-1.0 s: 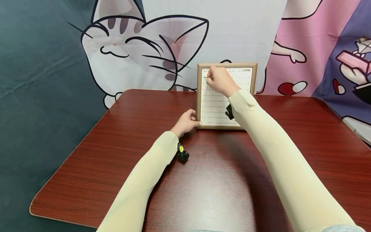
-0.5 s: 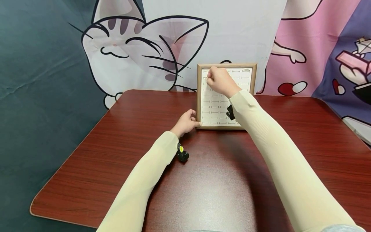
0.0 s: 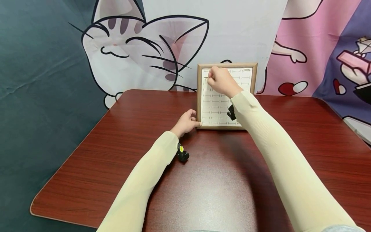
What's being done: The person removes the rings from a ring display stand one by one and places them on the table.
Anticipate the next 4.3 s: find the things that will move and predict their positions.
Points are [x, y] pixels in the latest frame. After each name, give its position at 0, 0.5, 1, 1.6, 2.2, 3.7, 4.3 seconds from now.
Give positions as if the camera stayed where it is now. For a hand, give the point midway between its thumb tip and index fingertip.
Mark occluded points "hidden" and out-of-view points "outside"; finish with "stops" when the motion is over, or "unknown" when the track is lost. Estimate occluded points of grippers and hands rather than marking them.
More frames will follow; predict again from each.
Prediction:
thin metal ring: [207, 77] [207, 77] [210, 78] [217, 79] [225, 87] [253, 108] [268, 124]
right hand: [210, 78] [211, 78] [214, 79] [221, 82] [230, 89] [259, 111] [273, 127]

